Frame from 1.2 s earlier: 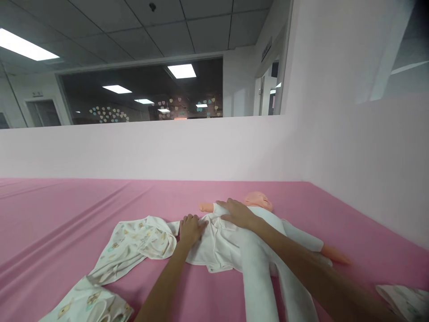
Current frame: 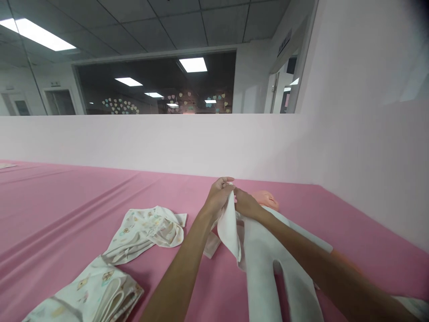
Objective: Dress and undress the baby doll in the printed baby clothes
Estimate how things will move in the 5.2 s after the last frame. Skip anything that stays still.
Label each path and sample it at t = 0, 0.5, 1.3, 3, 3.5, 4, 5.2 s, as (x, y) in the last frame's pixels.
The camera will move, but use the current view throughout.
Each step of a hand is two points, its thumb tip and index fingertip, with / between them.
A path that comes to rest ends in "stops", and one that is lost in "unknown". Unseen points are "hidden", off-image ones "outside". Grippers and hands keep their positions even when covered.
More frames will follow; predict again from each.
baby doll with white cloth body: (269, 243) (267, 243) (279, 240) (273, 231) (265, 228) (253, 231) (284, 247)
leaf-print baby shirt: (229, 226) (232, 223) (244, 216) (296, 252) (307, 252) (309, 250) (298, 240)
left hand: (235, 185)/(232, 179) (250, 226)/(254, 219) (288, 207)/(289, 207) (333, 230)/(329, 218) (327, 230)/(305, 224) (315, 236)/(300, 226) (271, 216)/(267, 209)
right hand: (228, 206)/(227, 203) (241, 196)/(235, 196) unknown

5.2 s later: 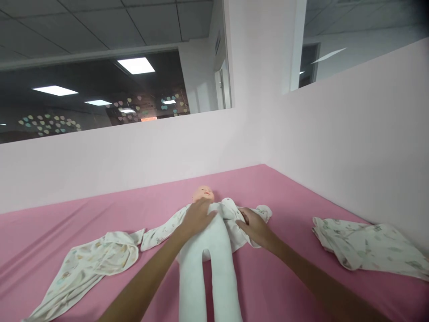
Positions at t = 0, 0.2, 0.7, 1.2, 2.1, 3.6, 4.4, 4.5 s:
leaf-print baby shirt: (233, 224) (231, 225) (222, 224) (207, 233) (207, 228) (200, 235) stops
left hand: (208, 212)/(208, 205) (181, 231)/(180, 231) (175, 230)/(172, 238) (197, 222)/(192, 232) (193, 242)/(188, 248) (195, 204)/(196, 208) (199, 203)/(200, 206) (199, 203)/(200, 205)
right hand: (240, 221)/(238, 218) (246, 240)/(247, 236) (224, 214)/(225, 220) (198, 213)/(198, 219) (239, 262)/(238, 264) (208, 189)/(210, 195) (202, 201)/(201, 207) (203, 202)/(201, 204)

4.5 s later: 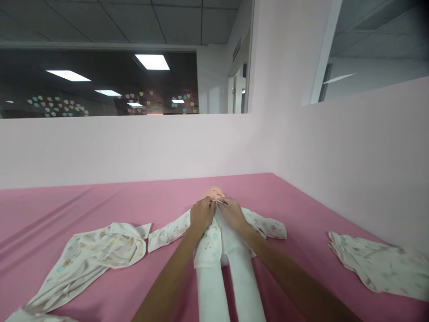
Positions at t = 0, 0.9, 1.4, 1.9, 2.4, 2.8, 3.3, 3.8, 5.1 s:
leaf-print baby shirt: (214, 233) (212, 236) (222, 234) (224, 235) (220, 234) (220, 236) (221, 235) (220, 236) (216, 239)
left hand: (213, 202)/(213, 204) (211, 203)/(211, 206) (211, 203)/(211, 205) (212, 204)/(213, 205) (216, 203)/(216, 205) (216, 206)/(217, 209) (215, 205)/(219, 205) (215, 203)/(214, 207) (214, 209)/(216, 213)
right hand: (219, 202)/(215, 203) (251, 235)/(258, 245) (234, 229)/(235, 241) (228, 211)/(235, 215) (220, 202)/(220, 206) stops

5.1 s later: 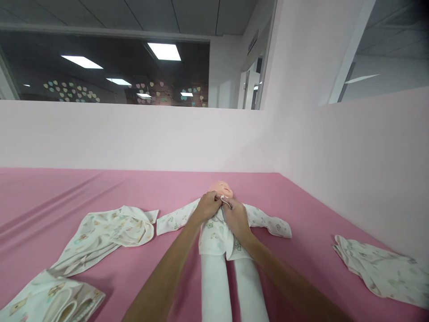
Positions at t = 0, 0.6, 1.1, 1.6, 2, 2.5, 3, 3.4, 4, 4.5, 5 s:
leaf-print baby shirt: (221, 229) (221, 229) (221, 229) (223, 228) (225, 219) (221, 220) (222, 220) (226, 221) stops
left hand: (220, 201)/(222, 205) (222, 197)/(216, 204) (221, 200)/(217, 203) (224, 204)/(221, 205) (215, 211)/(219, 214) (212, 206)/(216, 207) (213, 208)/(217, 203) (220, 210)/(224, 213) (223, 210)/(228, 208) (222, 209)/(227, 211) (223, 213)/(225, 218)
right hand: (226, 203)/(218, 201) (225, 209)/(215, 205) (226, 207)/(222, 201) (231, 204)/(223, 203) (236, 208)/(232, 215) (235, 210)/(230, 214) (236, 210)/(231, 213) (234, 209)/(228, 208) (233, 209)/(227, 207) (233, 210)/(227, 208) (231, 212)/(224, 209)

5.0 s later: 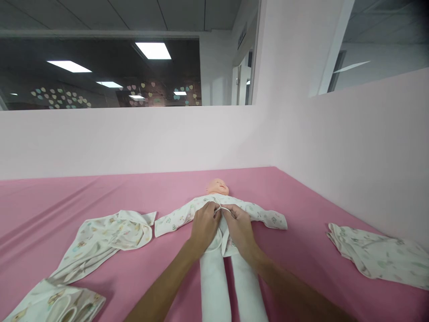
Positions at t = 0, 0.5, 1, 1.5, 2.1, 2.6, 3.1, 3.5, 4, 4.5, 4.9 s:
left hand: (218, 211)/(220, 216) (217, 211)/(221, 212) (214, 207)/(215, 214) (215, 214)/(216, 210) (214, 227)/(215, 229) (204, 230)/(210, 232) (212, 226)/(216, 228) (215, 227)/(219, 233) (214, 230)/(219, 235) (216, 230)/(219, 237) (216, 222)/(216, 234)
right hand: (225, 210)/(219, 207) (223, 218)/(212, 208) (221, 219)/(218, 204) (224, 221)/(216, 210) (228, 229)/(227, 231) (234, 231)/(231, 232) (231, 222)/(229, 227) (226, 223)/(223, 226) (225, 228)/(218, 224) (224, 232)/(214, 228) (224, 235)/(216, 228)

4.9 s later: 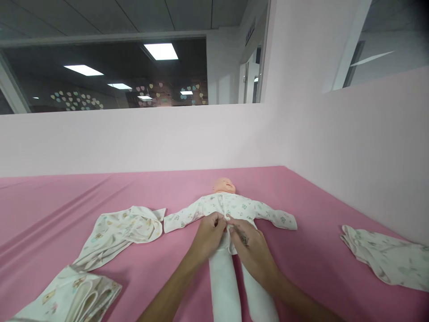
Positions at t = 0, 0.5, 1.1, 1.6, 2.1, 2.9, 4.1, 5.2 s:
leaf-print baby shirt: (229, 210) (230, 210) (227, 211) (220, 217) (230, 212) (231, 194) stops
leaf-print baby pants: (388, 259) (388, 259) (388, 259) (388, 259) (388, 259) (388, 259) (324, 227) (278, 224)
left hand: (226, 218)/(225, 230) (226, 217)/(226, 228) (223, 219)/(225, 230) (211, 261)/(214, 248) (197, 214)/(203, 212) (202, 196)/(203, 198) unknown
right hand: (233, 231)/(225, 224) (233, 232)/(229, 217) (230, 234)/(227, 218) (253, 241)/(249, 241) (263, 233)/(268, 243) (252, 194)/(250, 194) (361, 204)/(341, 213) (317, 188)/(308, 180)

